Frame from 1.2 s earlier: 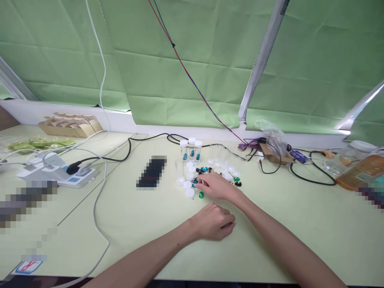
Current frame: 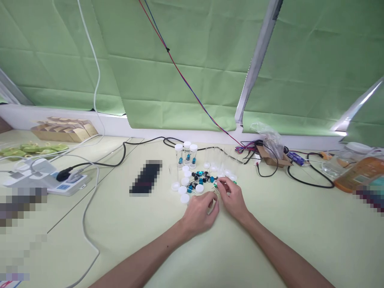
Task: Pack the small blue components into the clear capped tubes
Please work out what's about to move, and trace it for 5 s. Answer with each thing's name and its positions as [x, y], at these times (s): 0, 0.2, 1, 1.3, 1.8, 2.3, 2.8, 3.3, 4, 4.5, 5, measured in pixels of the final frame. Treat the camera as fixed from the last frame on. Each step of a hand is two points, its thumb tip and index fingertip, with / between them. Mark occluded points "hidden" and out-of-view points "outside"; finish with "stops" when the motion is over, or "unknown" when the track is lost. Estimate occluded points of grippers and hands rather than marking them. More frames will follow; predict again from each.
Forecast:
small green component: [216, 186] [215, 187] [212, 192] [210, 195] [215, 200] [221, 214] stops
left hand: [215, 203]/[216, 204] [212, 194]/[211, 188] [212, 195]/[213, 192] [211, 197]/[216, 189] [216, 203]/[218, 200] [219, 217]/[224, 216] stops
right hand: [219, 183]/[216, 184] [218, 184]/[215, 184] [214, 189]/[211, 186] [213, 190]/[210, 187] [223, 179]/[221, 181] [232, 174]/[228, 174] [225, 183]/[222, 180] [226, 183]/[226, 180] [231, 186]/[229, 181] [226, 184]/[224, 186] [224, 183]/[221, 186]

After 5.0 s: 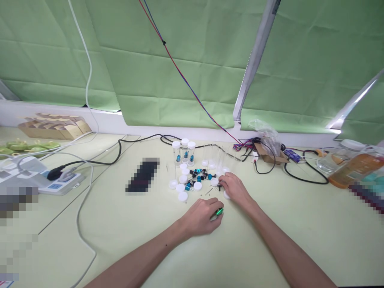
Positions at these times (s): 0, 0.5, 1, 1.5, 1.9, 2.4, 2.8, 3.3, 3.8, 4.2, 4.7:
small green component: [219, 212] [219, 211] [219, 212] [219, 211] [219, 211] [217, 205] [213, 197] [210, 192] [210, 194] stops
left hand: [219, 214]/[222, 215] [218, 214]/[222, 215] [219, 214]/[222, 215] [218, 214]/[222, 214] [218, 213]/[222, 213] [218, 207]/[220, 206] [214, 199]/[216, 197] [212, 194]/[214, 192] [213, 196]/[214, 193] stops
right hand: [222, 181]/[219, 184] [220, 180]/[220, 185] [220, 179]/[219, 183] [220, 178]/[218, 181] [218, 177]/[218, 179] [221, 172]/[220, 177] [225, 171]/[223, 173] [222, 175]/[220, 178] [220, 178]/[218, 180] stops

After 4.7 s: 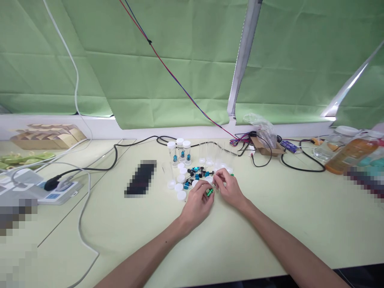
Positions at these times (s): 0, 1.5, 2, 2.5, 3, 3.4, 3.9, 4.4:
small green component: [209, 193] [203, 183] [201, 182] [205, 186] [207, 187] stops
left hand: [213, 193]/[215, 192] [208, 182]/[206, 183] [206, 181]/[203, 181] [211, 186]/[209, 184] [212, 188]/[211, 186] [212, 189]/[212, 187] [213, 191]/[215, 188] [213, 190]/[215, 189]
right hand: [215, 176]/[215, 180] [210, 185]/[204, 183] [216, 176]/[211, 177] [215, 174]/[213, 181] [214, 175]/[213, 182] [214, 174]/[214, 183] [214, 174]/[215, 181] [214, 176]/[214, 175]

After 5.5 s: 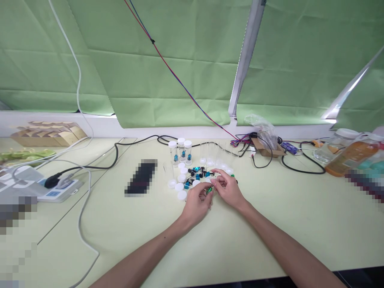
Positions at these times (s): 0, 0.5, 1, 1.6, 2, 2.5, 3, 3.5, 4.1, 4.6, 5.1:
small green component: [209, 190] [205, 184] [203, 183] [201, 180] [200, 180] [200, 180] [200, 180] [201, 180] [201, 181] [203, 183] [209, 188]
thin metal pin: hidden hidden [209, 188] [209, 188] [209, 188] [209, 188] [209, 188] hidden hidden hidden [209, 180]
left hand: [214, 191]/[216, 188] [210, 185]/[210, 182] [208, 181]/[206, 181] [205, 181]/[204, 180] [205, 181]/[203, 178] [206, 180]/[204, 174] [205, 180]/[204, 178] [205, 181]/[204, 179] [206, 181]/[204, 179] [209, 182]/[206, 180] [212, 184]/[212, 183]
right hand: [212, 180]/[210, 173] [217, 177]/[215, 168] [220, 175]/[216, 173] [218, 180]/[216, 179] [217, 180]/[215, 178] [215, 183]/[211, 180] [211, 186]/[209, 188] [211, 186]/[210, 188] [209, 190]/[209, 193] [210, 185]/[210, 188] [213, 178]/[212, 181]

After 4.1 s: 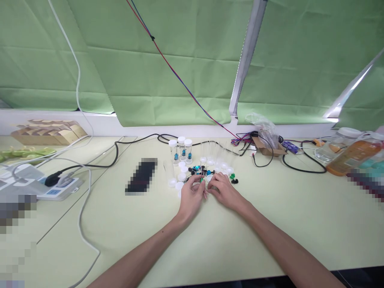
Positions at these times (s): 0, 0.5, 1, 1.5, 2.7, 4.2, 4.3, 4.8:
small green component: [202, 180] [203, 182] [210, 187] [209, 187] stops
left hand: [206, 180]/[204, 178] [209, 181]/[206, 178] [212, 183]/[212, 182] [211, 183]/[212, 183] [210, 183]/[211, 184] [210, 182]/[210, 186] stops
right hand: [209, 188]/[209, 191] [210, 183]/[210, 187] [214, 177]/[212, 180] [211, 180]/[209, 182] stops

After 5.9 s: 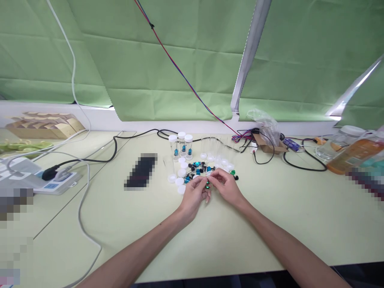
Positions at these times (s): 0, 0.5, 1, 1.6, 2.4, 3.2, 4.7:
small green component: [208, 186] [206, 185] [203, 180] stops
left hand: [210, 177]/[210, 182] [209, 177]/[209, 182] [203, 171]/[205, 177] [202, 171]/[205, 177] [200, 170]/[205, 170] [202, 170]/[204, 176] [203, 172]/[204, 178]

